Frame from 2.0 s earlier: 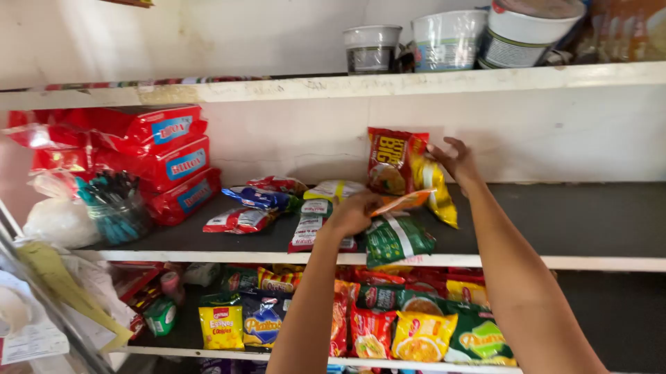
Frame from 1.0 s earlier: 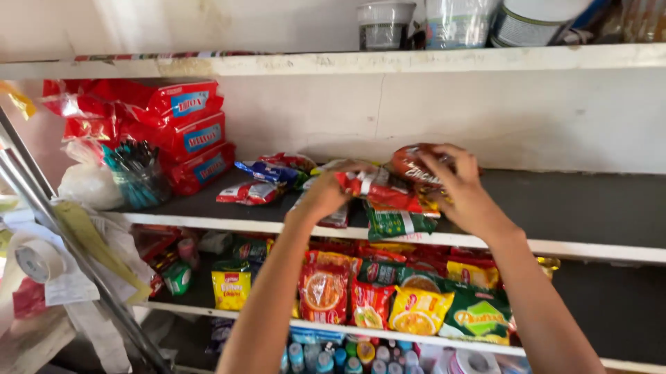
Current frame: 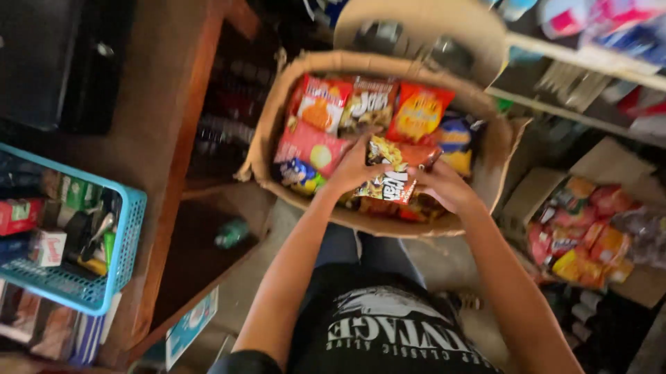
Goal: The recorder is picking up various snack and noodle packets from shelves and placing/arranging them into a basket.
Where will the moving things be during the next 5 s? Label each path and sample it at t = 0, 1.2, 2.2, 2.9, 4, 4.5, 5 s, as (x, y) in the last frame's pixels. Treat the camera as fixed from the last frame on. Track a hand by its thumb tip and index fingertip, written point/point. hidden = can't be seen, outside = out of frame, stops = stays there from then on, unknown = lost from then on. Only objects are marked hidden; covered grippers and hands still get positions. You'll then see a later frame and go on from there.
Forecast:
orange-brown Mang Juan snack bag: (396, 171) (383, 174) hidden hidden (357, 175) stops
left hand: (391, 168)/(379, 125) (344, 186)/(346, 182) unknown
right hand: (414, 168)/(410, 153) (369, 189)/(359, 168) unknown

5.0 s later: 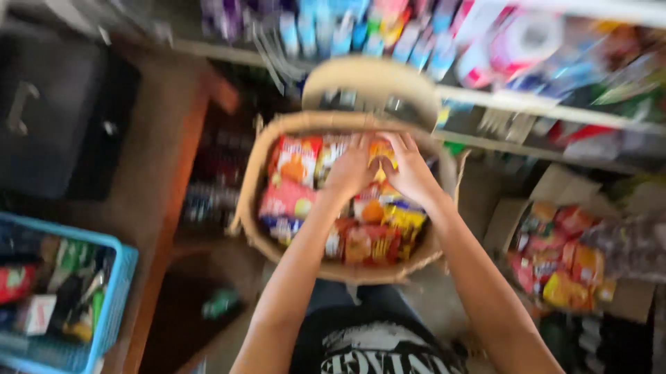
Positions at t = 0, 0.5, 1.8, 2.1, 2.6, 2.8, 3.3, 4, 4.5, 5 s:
green pancit canton noodle packet: outside outside outside (394, 140) (358, 244) (348, 245) (337, 237) (338, 253) stops
left hand: (376, 164)/(370, 138) outside outside (378, 151)/(370, 123) (350, 252)/(343, 236) (335, 254)/(325, 237) (332, 234)/(335, 230) (364, 110)/(370, 71) outside outside
right hand: (382, 162)/(379, 136) outside outside (413, 132)/(414, 110) (364, 240)/(367, 230) (353, 245)/(356, 233) (351, 242)/(341, 230) (384, 109)/(372, 88) outside outside

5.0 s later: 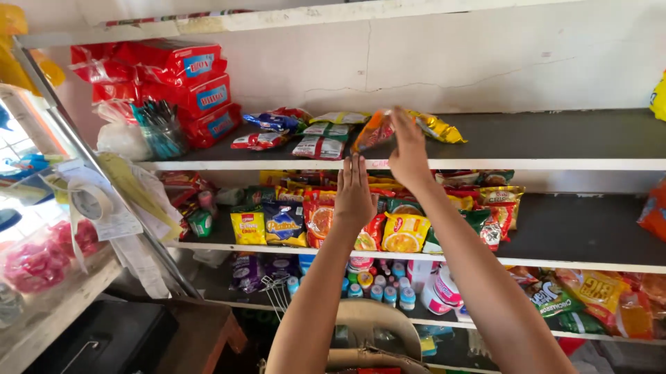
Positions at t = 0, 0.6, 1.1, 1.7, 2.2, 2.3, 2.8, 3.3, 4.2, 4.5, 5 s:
orange and pink flat snack packet: (375, 132) (371, 273) outside outside outside stops
yellow Pillows snack packet: (436, 128) (436, 128) (436, 128) (436, 128) (436, 128) (436, 128) (436, 128) (423, 113) (313, 358) (304, 368) (270, 373)
left hand: (374, 194)/(358, 157) (344, 274)/(320, 256) outside/(326, 371) outside outside/(348, 342) (363, 338)/(353, 304) (411, 187)/(403, 148) (406, 193)/(408, 151) outside/(301, 357) outside outside
right hand: (398, 151)/(393, 111) (402, 260)/(413, 248) outside outside outside/(358, 347) (371, 340)/(362, 311) (430, 176)/(416, 158) (420, 138)/(415, 122) outside outside/(337, 359) (278, 362)/(284, 355)

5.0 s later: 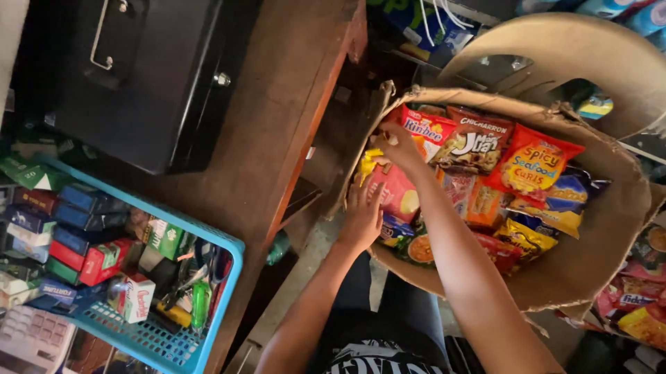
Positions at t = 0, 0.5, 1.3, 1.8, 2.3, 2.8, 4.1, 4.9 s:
red Nagaraya nut packet: hidden hidden hidden hidden hidden (562, 189) (459, 186) hidden
right hand: (373, 139)/(379, 127) (391, 169)/(402, 137) unknown

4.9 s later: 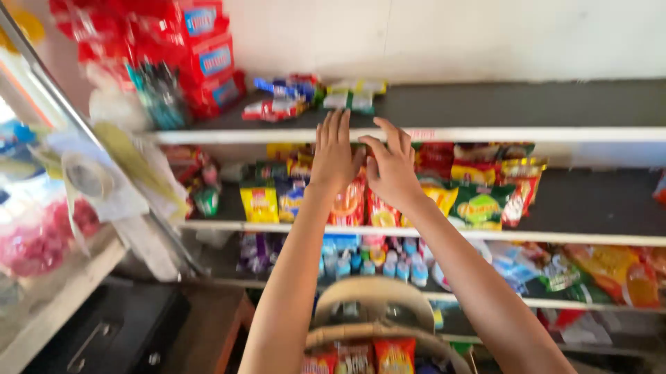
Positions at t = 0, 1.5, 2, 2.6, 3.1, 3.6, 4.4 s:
green Nagaraya nut packet: (350, 101) (396, 306) outside outside outside stops
left hand: (362, 153)/(346, 114) (392, 336)/(388, 318) outside outside outside (376, 234)/(367, 206) (346, 167)/(341, 127)
right hand: (372, 161)/(362, 140) (413, 310)/(412, 290) outside outside outside (386, 222)/(378, 202) (348, 112)/(352, 102)

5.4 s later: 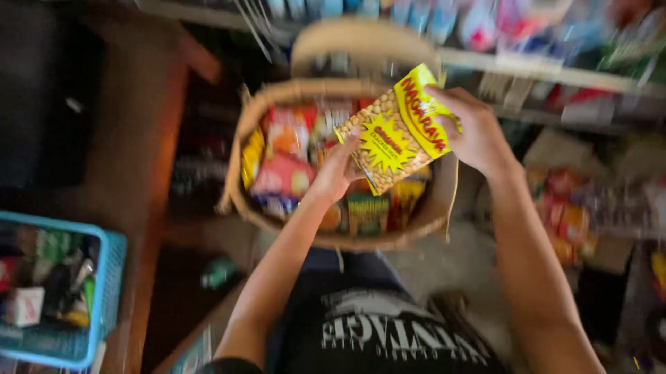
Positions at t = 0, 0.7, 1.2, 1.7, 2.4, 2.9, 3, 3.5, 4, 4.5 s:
yellow Nagaraya nut packet: (399, 129) (400, 188) (401, 188) (408, 217) stops
red and white Happy peanut packet: hidden hidden hidden hidden hidden outside outside outside outside (356, 159)
left hand: (360, 140)/(369, 132) (378, 211)/(372, 211) (382, 203)/(379, 187) (383, 63)/(374, 14) outside outside outside outside outside (333, 143)/(330, 139)
right hand: (440, 119)/(428, 87) (429, 179)/(420, 170) (407, 190)/(397, 179) (396, 65)/(384, 11) unknown

